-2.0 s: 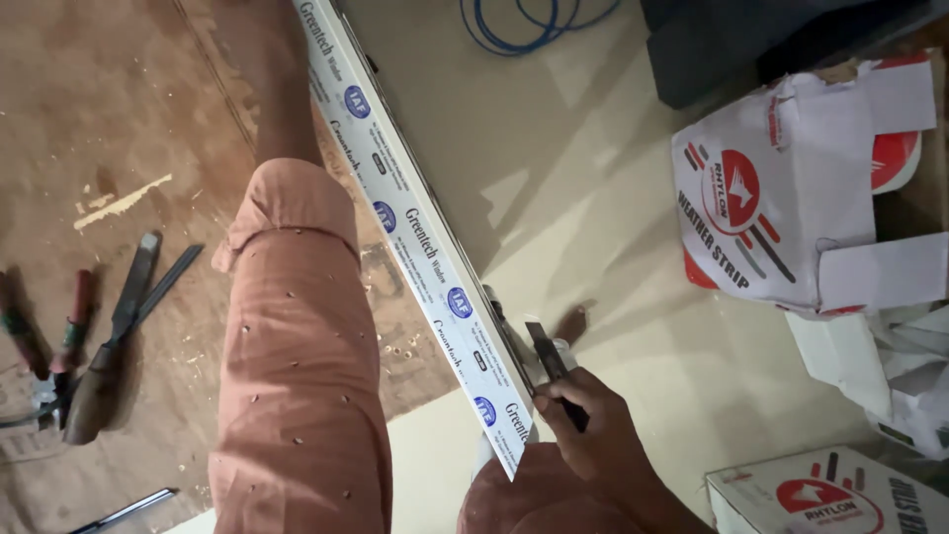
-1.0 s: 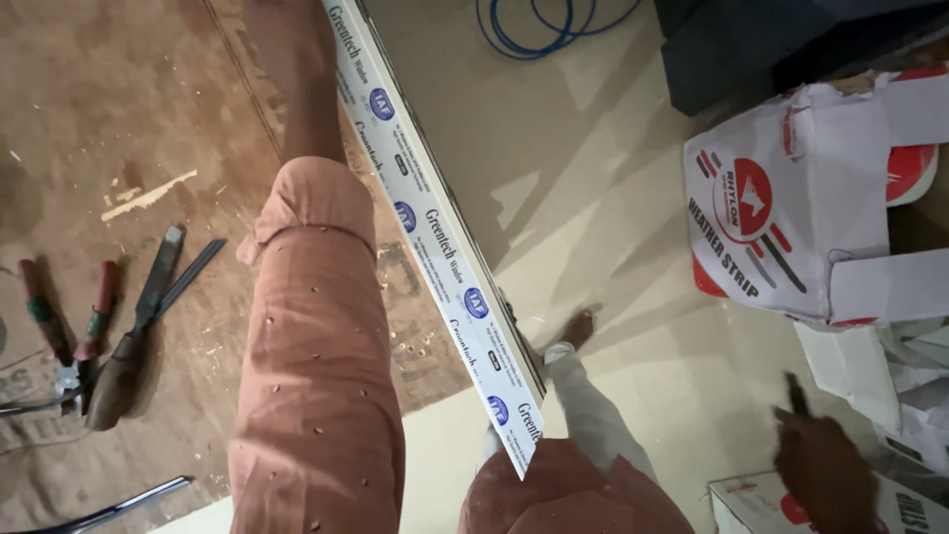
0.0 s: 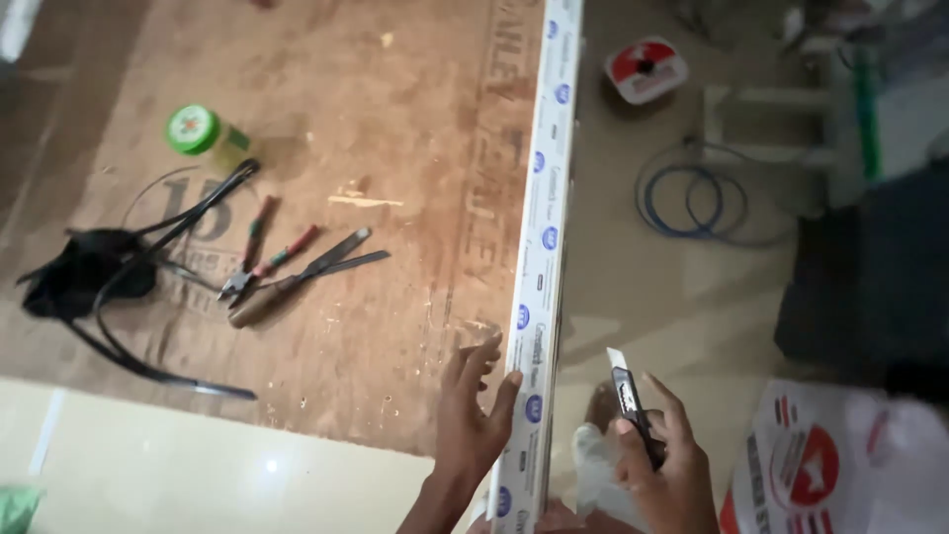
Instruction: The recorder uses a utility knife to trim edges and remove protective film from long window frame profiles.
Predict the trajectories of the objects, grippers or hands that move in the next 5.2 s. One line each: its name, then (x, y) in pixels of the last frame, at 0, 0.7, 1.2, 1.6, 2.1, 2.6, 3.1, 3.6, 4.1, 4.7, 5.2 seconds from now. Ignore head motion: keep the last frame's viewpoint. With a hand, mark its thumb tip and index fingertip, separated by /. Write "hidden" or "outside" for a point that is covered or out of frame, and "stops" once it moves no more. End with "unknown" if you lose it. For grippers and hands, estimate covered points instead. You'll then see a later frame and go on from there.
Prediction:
black utility knife with orange cap: (630, 403) (676, 306) (679, 182) (655, 73) (514, 38) (446, 155) stops
wooden-handled chisel: (298, 279) (298, 279) (298, 279) (298, 279) (298, 279) (298, 279) (292, 191) outside outside outside outside
long white window frame profile: (543, 252) (566, 186) (569, 99) (553, 41) outside outside outside outside (555, 26) (551, 28) (553, 35)
left hand: (516, 378)/(496, 339) (546, 345)/(520, 323) (562, 149)/(539, 126) (555, 30)/(531, 17) (515, 2)/(506, 9) (330, 214)/(301, 218) (298, 169)/(265, 171) outside outside stops
right hand: (625, 421)/(647, 377) (684, 304)/(670, 274) (675, 163)/(662, 141) (644, 44)/(636, 35) (537, 3)/(521, 3) (538, 49)/(525, 39) (547, 80)/(535, 79) (621, 33)/(620, 23) outside outside outside

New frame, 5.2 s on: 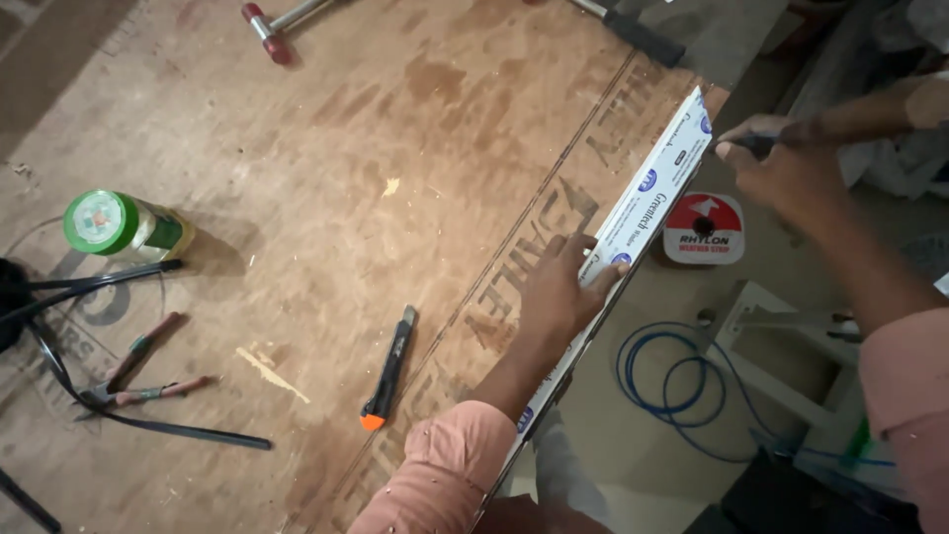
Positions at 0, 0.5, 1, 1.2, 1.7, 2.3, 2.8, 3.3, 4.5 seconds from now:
wooden-handled chisel: (808, 133) (791, 145) (771, 237) (774, 243) (802, 169) (818, 192) (809, 176) (728, 317) (742, 272)
left hand: (624, 268)/(593, 242) (621, 265)/(592, 241) (625, 264)/(596, 240) (627, 263)/(598, 239) (626, 262)/(596, 238) (628, 262)/(600, 238) (629, 260)/(600, 234) (626, 254)/(606, 233) (619, 244)/(607, 232)
right hand: (722, 148)/(728, 140) (712, 150)/(724, 149) (688, 235)/(687, 223) (669, 237)/(675, 234) (738, 174)/(725, 149) (729, 191)/(722, 182) (726, 186)/(730, 179) (660, 291)/(657, 283) (668, 248)/(663, 232)

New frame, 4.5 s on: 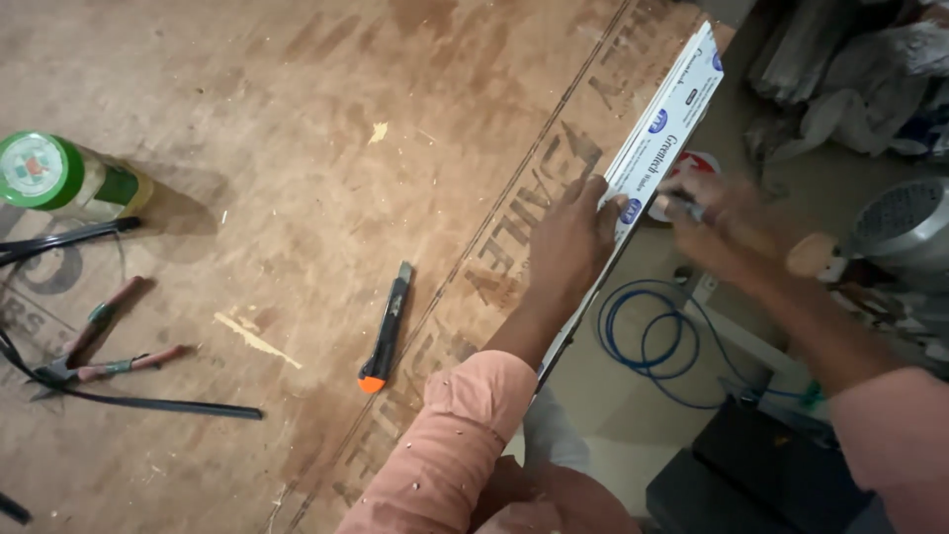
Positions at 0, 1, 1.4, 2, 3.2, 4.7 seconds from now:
wooden-handled chisel: (734, 230) (759, 272) (714, 308) (715, 355) (679, 362) (686, 402)
long white window frame profile: (584, 297) (546, 338) (552, 348) (545, 350) (515, 413) (505, 444)
left hand: (619, 202)/(605, 189) (547, 334)/(536, 304) (538, 367)/(528, 330) (537, 367)/(526, 336) (527, 369)/(513, 347) (527, 378)/(514, 357)
right hand: (663, 206)/(658, 190) (651, 256)/(650, 238) (642, 282)/(637, 263) (619, 363)/(613, 331) (581, 362)/(583, 348) (587, 357)/(589, 352)

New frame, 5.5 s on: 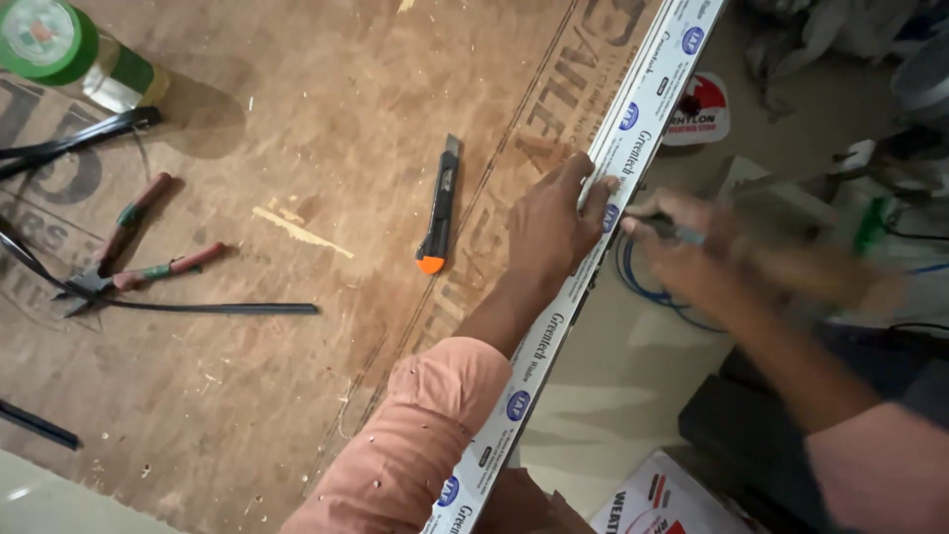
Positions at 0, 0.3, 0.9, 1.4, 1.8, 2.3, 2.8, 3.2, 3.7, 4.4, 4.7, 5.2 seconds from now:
wooden-handled chisel: (734, 252) (740, 276) (710, 339) (672, 466) (734, 266) (682, 383) outside (727, 469) (707, 454) outside outside outside
long white window frame profile: (587, 264) (585, 258) (584, 283) (587, 293) (591, 282) (596, 282) (590, 293) (560, 363) (551, 377) (552, 397) (555, 410) (556, 447)
left hand: (609, 181)/(592, 172) (612, 175)/(594, 166) (618, 184)/(602, 168) (624, 188)/(604, 177) (618, 187)/(603, 168) (624, 190)/(608, 177) (630, 190)/(608, 178) (578, 319)/(564, 284) (533, 406)/(517, 364) (544, 408)/(522, 367) (549, 422)/(529, 380) (561, 457)/(533, 409)
right hand: (625, 227)/(634, 219) (613, 259)/(621, 251) (603, 294)/(608, 282) (572, 390)/(571, 378) (613, 288)/(622, 280) (597, 332)/(603, 320) outside/(503, 528) (594, 409)/(593, 385) (586, 393)/(587, 372) outside outside outside

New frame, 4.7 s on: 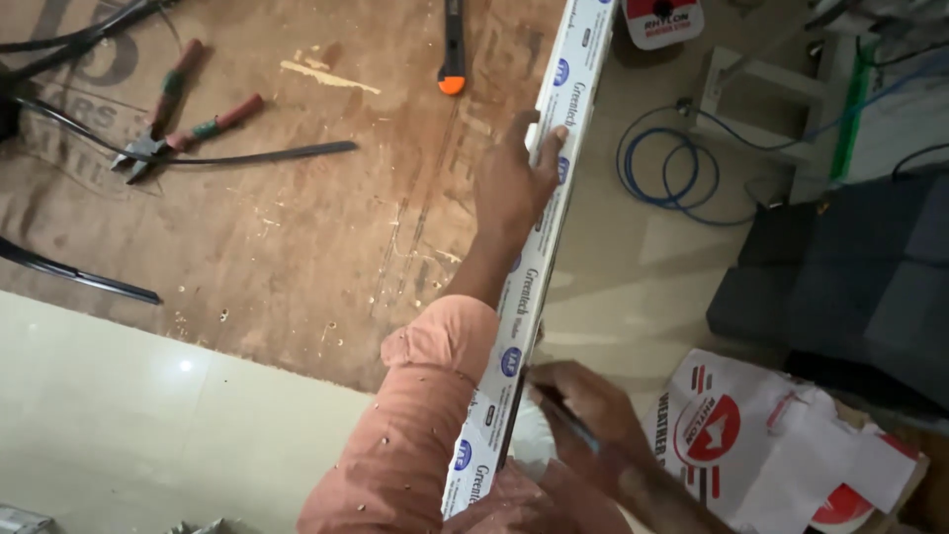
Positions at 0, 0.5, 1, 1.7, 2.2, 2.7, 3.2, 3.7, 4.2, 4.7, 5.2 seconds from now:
wooden-handled chisel: (626, 472) outside (667, 219) (614, 347) outside (603, 501) outside outside outside (604, 528) (715, 405)
long white window frame profile: (564, 126) (571, 159) (554, 137) (544, 143) (546, 178) (545, 207) (536, 221) (540, 213) (555, 168) (584, 139) (609, 110)
left hand: (560, 130)/(536, 113) (576, 156)/(544, 133) (551, 175)/(525, 157) (540, 181)/(517, 165) (540, 182)/(518, 167) (542, 190)/(520, 173) (533, 196)/(511, 178) (537, 193)/(514, 174) (553, 188)/(526, 168) (569, 188)/(541, 168) (586, 186)/(570, 151)
right hand: (533, 396)/(531, 374) (586, 441)/(574, 428) (592, 184)/(599, 196) (546, 309)/(547, 294) (526, 494)/(511, 470) (519, 443)/(513, 423) outside/(504, 524) (519, 508)/(521, 501) (520, 465)/(511, 451) (544, 458)/(542, 468) (664, 362)/(660, 341)

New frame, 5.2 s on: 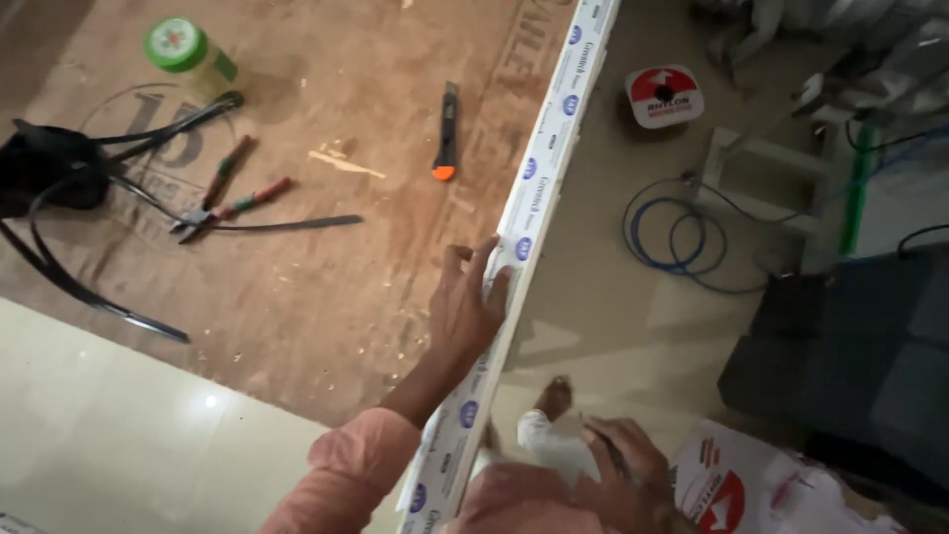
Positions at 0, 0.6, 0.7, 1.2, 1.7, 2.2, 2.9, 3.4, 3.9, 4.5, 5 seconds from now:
wooden-handled chisel: (635, 487) (729, 294) (722, 271) (742, 107) outside outside outside outside outside outside outside
long white window frame profile: (526, 215) (571, 140) (570, 130) (575, 27) (578, 34) stops
left hand: (507, 275)/(496, 245) (578, 186)/(577, 174) (578, 173)/(577, 167) (587, 3)/outside outside outside stops
right hand: (591, 439)/(590, 417) (651, 255)/(648, 241) (648, 234)/(645, 219) (658, 93)/(658, 83) outside outside outside outside outside outside outside

